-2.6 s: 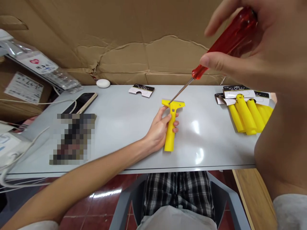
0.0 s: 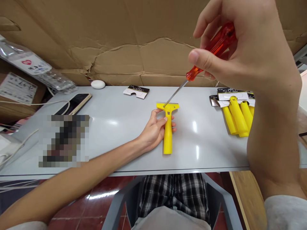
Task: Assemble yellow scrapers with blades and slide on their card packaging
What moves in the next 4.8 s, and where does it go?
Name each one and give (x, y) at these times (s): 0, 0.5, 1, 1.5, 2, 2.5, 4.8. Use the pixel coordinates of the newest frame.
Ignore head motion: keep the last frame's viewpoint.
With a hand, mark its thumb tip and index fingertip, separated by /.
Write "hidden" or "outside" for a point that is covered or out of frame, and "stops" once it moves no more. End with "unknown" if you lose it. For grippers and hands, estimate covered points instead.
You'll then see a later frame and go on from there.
red-handled screwdriver: (192, 74) (191, 79) (189, 79) (192, 77) (190, 77) stops
right hand: (189, 58)/(193, 38) (204, 78)/(197, 64) (204, 87)/(199, 48) (199, 75)/(199, 56) (201, 77)/(194, 46) (199, 71)/(189, 51) (194, 66)/(197, 47)

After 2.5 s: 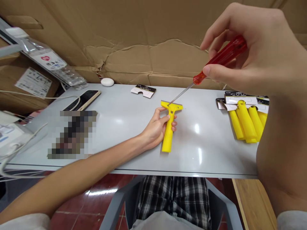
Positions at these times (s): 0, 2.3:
right hand: (212, 71)/(204, 51) (207, 66)/(212, 47)

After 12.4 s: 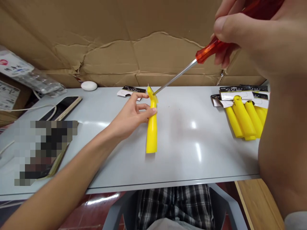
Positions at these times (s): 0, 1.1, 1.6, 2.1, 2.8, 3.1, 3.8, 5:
yellow scraper: (153, 121) (160, 137) (161, 136) (171, 129) (169, 119) stops
red-handled screwdriver: (202, 56) (184, 108) (182, 104) stops
black and white packaging card: (130, 91) (130, 91) (134, 93) (136, 91) (141, 87) (162, 97) (185, 103) (174, 141)
left hand: (160, 111)/(150, 99) (167, 119)/(166, 118) (133, 96)/(130, 91) unknown
right hand: (213, 31)/(219, 26) (189, 112)/(184, 113) (179, 113)/(179, 112) (177, 118)/(168, 115) (178, 117)/(170, 109) (175, 112)/(174, 106) (192, 116)/(194, 124) (181, 148)/(183, 150)

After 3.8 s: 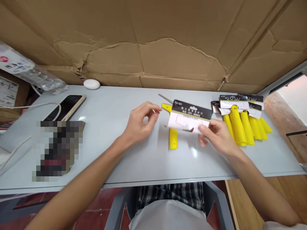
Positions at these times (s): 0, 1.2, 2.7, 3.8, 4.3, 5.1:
yellow scraper: (173, 132) (173, 125) (171, 124) (175, 136) (172, 131) (170, 131)
black and white packaging card: (190, 117) (177, 146) (177, 134) (169, 116) (166, 112) (165, 112)
left hand: (157, 113)/(162, 114) (171, 132)/(178, 132) (170, 143)/(177, 133) (164, 126)/(167, 115) (161, 120)/(164, 110) (158, 124)/(155, 103)
right hand: (195, 128)/(195, 132) (182, 152)/(183, 152) (177, 145)/(184, 148) (181, 158)/(181, 151) (179, 153)/(179, 146) (177, 151)/(178, 138)

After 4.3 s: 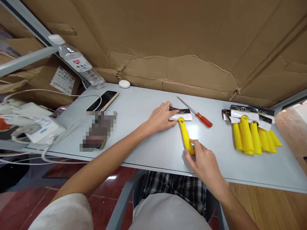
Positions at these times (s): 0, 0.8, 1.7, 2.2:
left hand: (176, 120)/(179, 112) (174, 122)/(173, 106) unknown
right hand: (189, 150)/(189, 145) (188, 147)/(189, 138) (190, 140)/(193, 124) (190, 140)/(193, 125)

